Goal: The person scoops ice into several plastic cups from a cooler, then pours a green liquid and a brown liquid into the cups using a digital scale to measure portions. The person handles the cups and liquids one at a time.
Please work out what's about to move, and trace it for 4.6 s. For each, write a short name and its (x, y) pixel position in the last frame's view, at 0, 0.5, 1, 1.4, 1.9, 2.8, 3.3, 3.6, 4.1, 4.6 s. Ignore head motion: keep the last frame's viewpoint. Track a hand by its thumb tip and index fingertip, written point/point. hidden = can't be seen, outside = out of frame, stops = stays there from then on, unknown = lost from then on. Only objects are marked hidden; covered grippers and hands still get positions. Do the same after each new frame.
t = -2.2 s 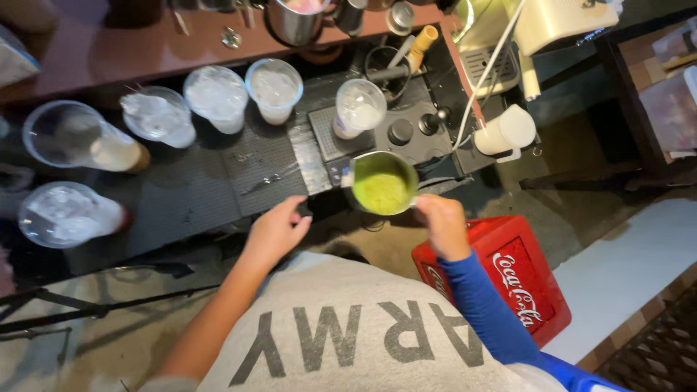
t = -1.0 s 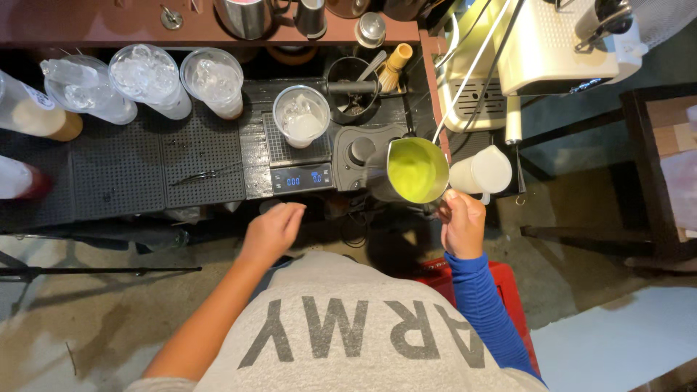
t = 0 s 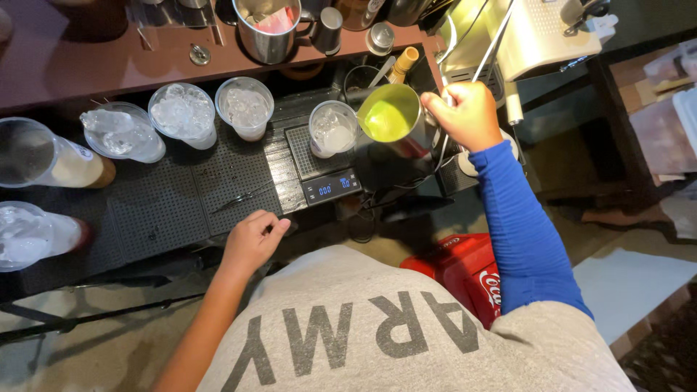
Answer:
steel pitcher with handle: (393, 118) (386, 119) (387, 118) (387, 117) (389, 118) (392, 117) (394, 116) (394, 117) (393, 112) (388, 102)
left hand: (286, 221)/(275, 230) (274, 222)/(266, 228) stops
right hand: (425, 98)/(448, 115) (400, 95)/(433, 106) (401, 95)/(430, 104) (401, 94)/(428, 100) (402, 94)/(427, 93) (406, 92)/(434, 97) (407, 92)/(435, 96) (406, 92)/(432, 94) (404, 84)/(434, 90) (399, 73)/(429, 78)

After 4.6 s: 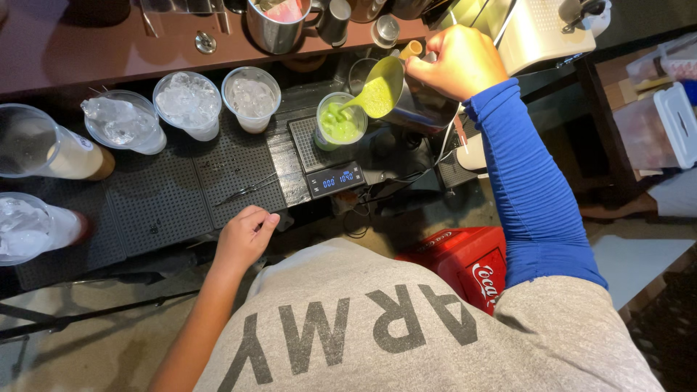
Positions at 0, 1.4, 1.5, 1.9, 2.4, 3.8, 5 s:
steel pitcher with handle: (397, 94) (403, 92) (412, 103) (413, 176) (373, 184) (371, 170) (379, 169)
clear plastic cup with ice: (340, 121) (340, 121) (340, 121) (342, 120) (182, 184) (154, 177) (169, 174)
left hand: (276, 216)/(270, 220) (294, 202)/(277, 199) (317, 187)/(294, 159) (362, 137)/(327, 94) (218, 187)/(148, 171) (185, 190)/(113, 137) (178, 200)/(161, 141)
right hand: (410, 65)/(439, 70) (439, 64)/(453, 85) (460, 83)/(462, 102) (458, 185)/(457, 193) (413, 181)/(421, 195) (414, 167)/(425, 183) (423, 165)/(432, 181)

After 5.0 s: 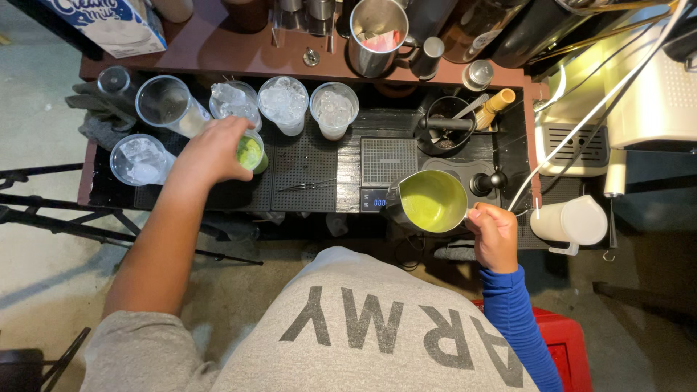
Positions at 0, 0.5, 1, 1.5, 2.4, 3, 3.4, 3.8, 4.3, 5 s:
steel pitcher with handle: (427, 203) (436, 206) (452, 224) (466, 231) (503, 206) (483, 168) (466, 159) (463, 157) (462, 158) (453, 148)
clear plastic cup with ice: (333, 109) (333, 109) (342, 108) (408, 144) (407, 150) stops
left hand: (247, 175)/(251, 126) (319, 148)/(299, 88) (351, 128)/(337, 74) (416, 169)/(410, 112) (401, 241)/(412, 203) (384, 247)/(387, 226) (364, 236)/(362, 221) (358, 233)/(356, 218) stops
right hand: (473, 212)/(479, 231) (483, 222)/(479, 233) (493, 244)/(489, 257) (505, 255)/(498, 265) (553, 236)/(544, 248) (535, 155)/(548, 183) (495, 136)/(517, 157) (485, 133)/(505, 149) (483, 134)/(499, 143) (475, 121)/(498, 135)

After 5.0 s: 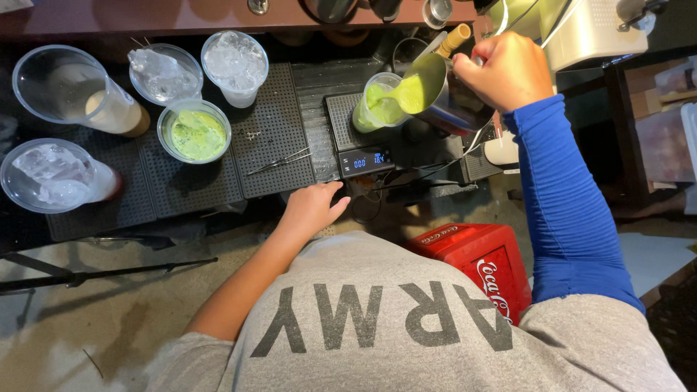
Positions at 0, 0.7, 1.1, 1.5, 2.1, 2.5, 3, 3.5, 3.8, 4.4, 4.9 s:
steel pitcher with handle: (438, 93) (455, 98) (446, 97) (445, 85) (449, 98) (441, 92) (452, 89) (452, 99) (453, 100) (455, 99) (463, 83)
left hand: (347, 200)/(339, 185) (349, 199)/(341, 184) (350, 199)/(342, 184) (346, 199)/(338, 184) (349, 198)/(341, 184) (348, 198)/(340, 184) (347, 199)/(339, 184) (349, 199)/(341, 185) (351, 196)/(343, 181) (357, 194)/(348, 180) (358, 171)/(341, 157)
right hand: (459, 60)/(480, 72) (471, 67)/(486, 73) (463, 69)/(487, 84) (465, 53)/(488, 67) (465, 70)/(488, 82) (458, 61)/(481, 74) (469, 55)/(489, 67) (481, 66)/(497, 85) (494, 72)/(499, 98) (470, 69)/(492, 82) (492, 51)/(507, 73)

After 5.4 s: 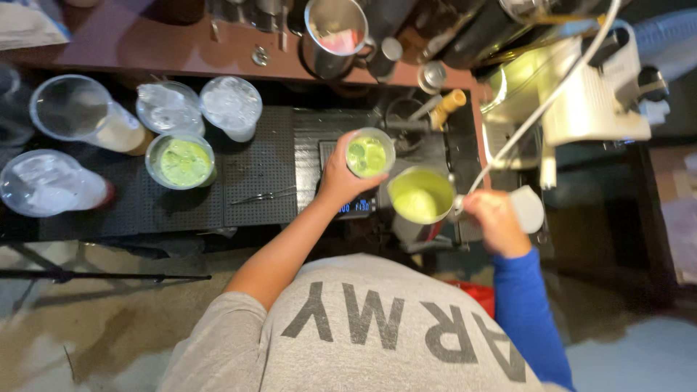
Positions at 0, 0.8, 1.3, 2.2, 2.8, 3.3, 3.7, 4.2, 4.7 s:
steel pitcher with handle: (420, 203) (397, 183) (366, 195) (335, 184) (351, 183) (366, 191) (311, 132) (271, 119) (260, 112)
clear plastic cup with ice: (368, 155) (273, 151) (201, 221) (139, 200) stops
clear plastic cup with ice: (231, 106) (231, 106) (231, 106) (231, 106) (231, 106) (231, 106) (236, 102) (230, 55) (372, 129)
left hand: (385, 176)/(357, 131) (301, 161)/(253, 135) (233, 225)/(174, 209) (175, 218)/(94, 198) (120, 178)/(113, 179) (265, 133)/(219, 69) (257, 136)/(214, 69) (249, 97)/outside (373, 156)/(383, 89)
right hand: (469, 203)/(463, 211) (441, 196)/(439, 210) (415, 193)/(425, 210) (397, 191)/(403, 208) (406, 195)/(407, 213) (410, 207)/(408, 224) (335, 163)/(326, 176) (300, 148)/(292, 150) (336, 226)/(332, 221)

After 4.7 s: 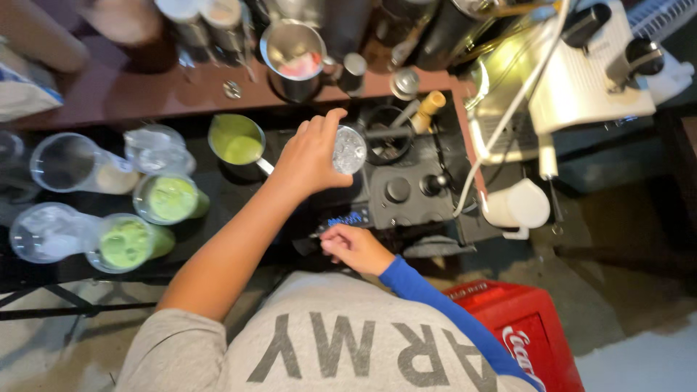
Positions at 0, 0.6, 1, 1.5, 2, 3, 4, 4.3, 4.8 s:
clear plastic cup with ice: (342, 150) (348, 166) stops
translucent tumbler of brown liquid: (129, 30) (129, 30) (129, 30) (116, 16) (235, 175) (396, 161) (386, 159) stops
left hand: (346, 176)/(344, 111) (358, 180)/(333, 113) (125, 64)/(54, 33) (151, 32)/outside (242, 227)/(208, 144) (314, 259)/(312, 241) (293, 250)/(293, 235) stops
right hand: (326, 247)/(323, 242) (376, 245)/(366, 224) (372, 243)/(367, 223) (347, 260)/(346, 243) (263, 247)/(294, 164) (391, 198)/(409, 137) (390, 196)/(394, 138) stops

